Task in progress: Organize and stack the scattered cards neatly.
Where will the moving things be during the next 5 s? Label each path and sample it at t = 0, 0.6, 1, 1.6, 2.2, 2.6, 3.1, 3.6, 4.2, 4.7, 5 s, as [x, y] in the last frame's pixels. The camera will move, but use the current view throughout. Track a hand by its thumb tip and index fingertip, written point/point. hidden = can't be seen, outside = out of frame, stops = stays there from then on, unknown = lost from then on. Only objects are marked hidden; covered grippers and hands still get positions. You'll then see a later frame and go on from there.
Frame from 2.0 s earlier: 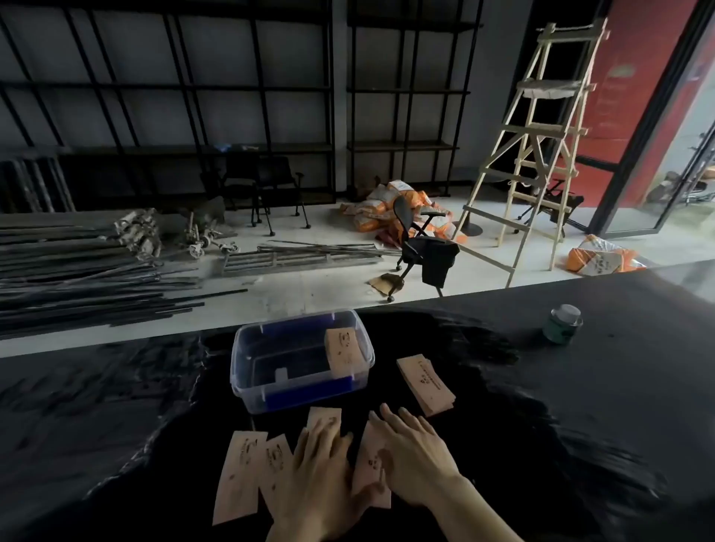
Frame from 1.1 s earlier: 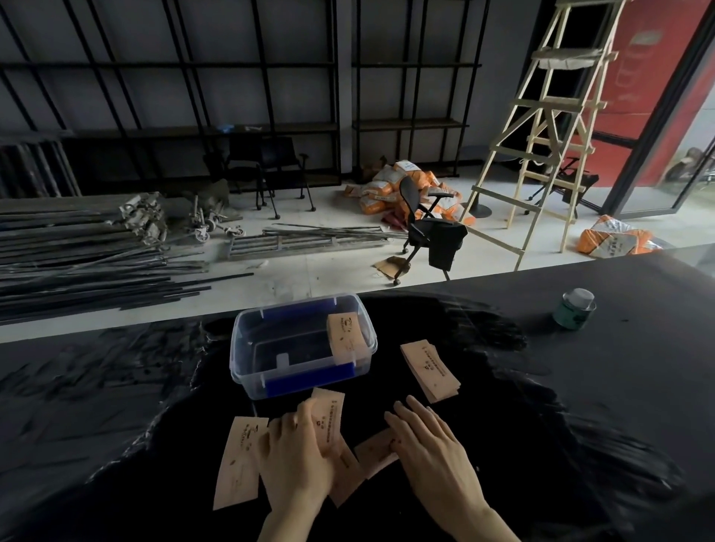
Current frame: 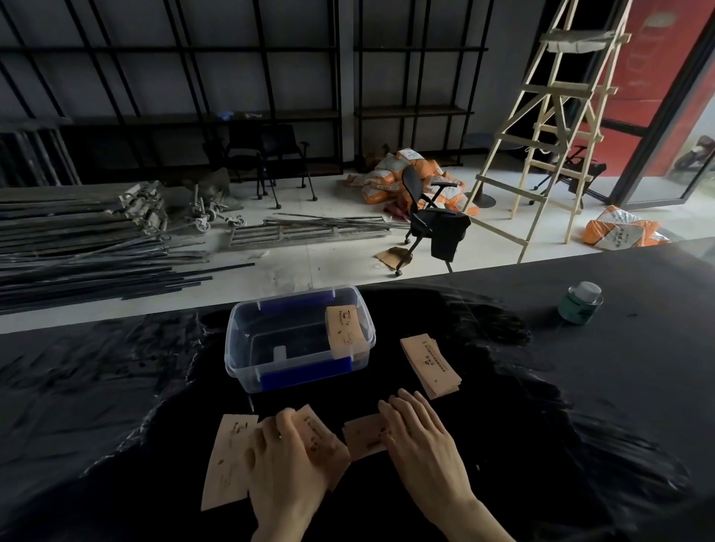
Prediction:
brown printed card: [228, 462] [228, 462] [228, 462] [228, 462] [228, 462] [228, 462] [228, 462] [200, 482] hidden hidden hidden
brown printed card: [261, 458] [261, 458] [261, 458] [261, 458] [262, 433] [296, 423] hidden hidden hidden hidden hidden
brown printed card: [321, 443] [356, 408] [368, 405] hidden hidden hidden hidden hidden hidden hidden hidden
small bunch of brown cards: [366, 435] [369, 441] [379, 435] [371, 432] [347, 435] [345, 434] [348, 425] [334, 423] [323, 417] [330, 419] [347, 408]
left hand: [333, 434]/[297, 410] [332, 421]/[338, 387] [358, 435]/[366, 387] [366, 446]/[366, 416] [291, 445]/[252, 404] [289, 438]/[292, 387] [321, 402]/[322, 381] [266, 424]/[248, 401] [300, 411]/[315, 387] [329, 435]/[330, 394] [337, 425]/[337, 396]
right hand: [388, 437]/[385, 404] [389, 446]/[386, 414] [386, 456]/[399, 397] [380, 447]/[382, 397] [362, 441]/[361, 394] [359, 439]/[361, 390] [361, 439]/[362, 391] [346, 430]/[348, 391] [339, 435]/[340, 378] [339, 441]/[338, 392] [346, 418]/[364, 362]

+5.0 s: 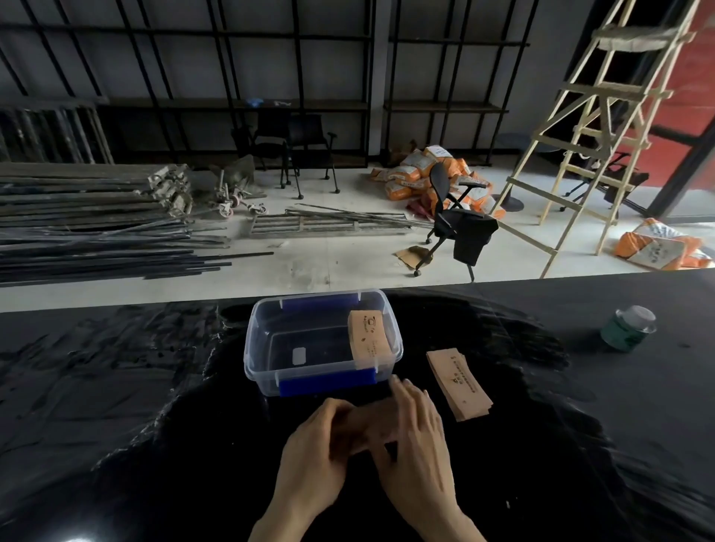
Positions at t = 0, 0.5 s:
small bunch of brown cards: [370, 425] [456, 359]
left hand: [357, 442]/[359, 411] [448, 371]/[441, 382]
right hand: [368, 435]/[391, 378] [467, 377]/[462, 366]

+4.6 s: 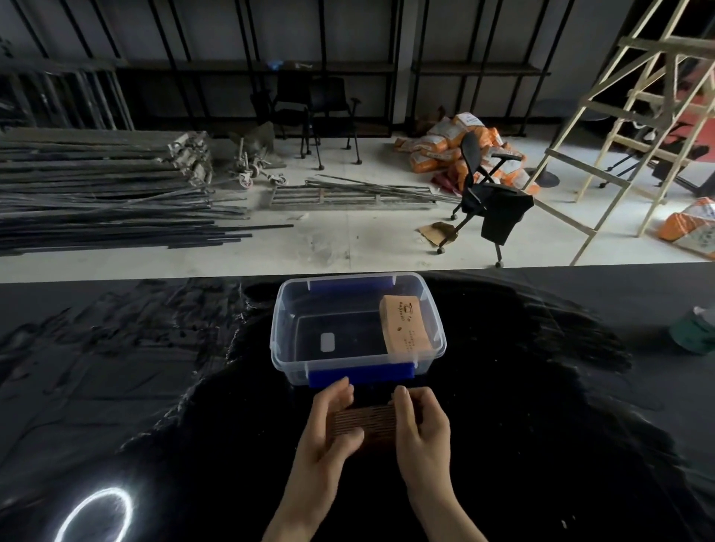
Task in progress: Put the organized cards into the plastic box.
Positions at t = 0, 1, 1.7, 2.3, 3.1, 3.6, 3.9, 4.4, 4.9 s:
stack of brown cards: [364, 425] [369, 431] [381, 430] [340, 383] [320, 367] [361, 349] [365, 361] [374, 371] [377, 373]
left hand: [363, 429]/[356, 382] [327, 404]/[348, 405] [377, 448]/[386, 400] [343, 387]/[335, 372] [325, 353]/[310, 348] [366, 338]/[354, 341] [374, 357]/[347, 355] [386, 353]/[349, 356] [383, 353]/[362, 362]
right hand: [398, 387]/[391, 399] [406, 396]/[391, 413] [397, 390]/[390, 396] [357, 390]/[359, 366] [353, 484]/[362, 422] [476, 399]/[494, 356] [469, 403]/[490, 363] stops

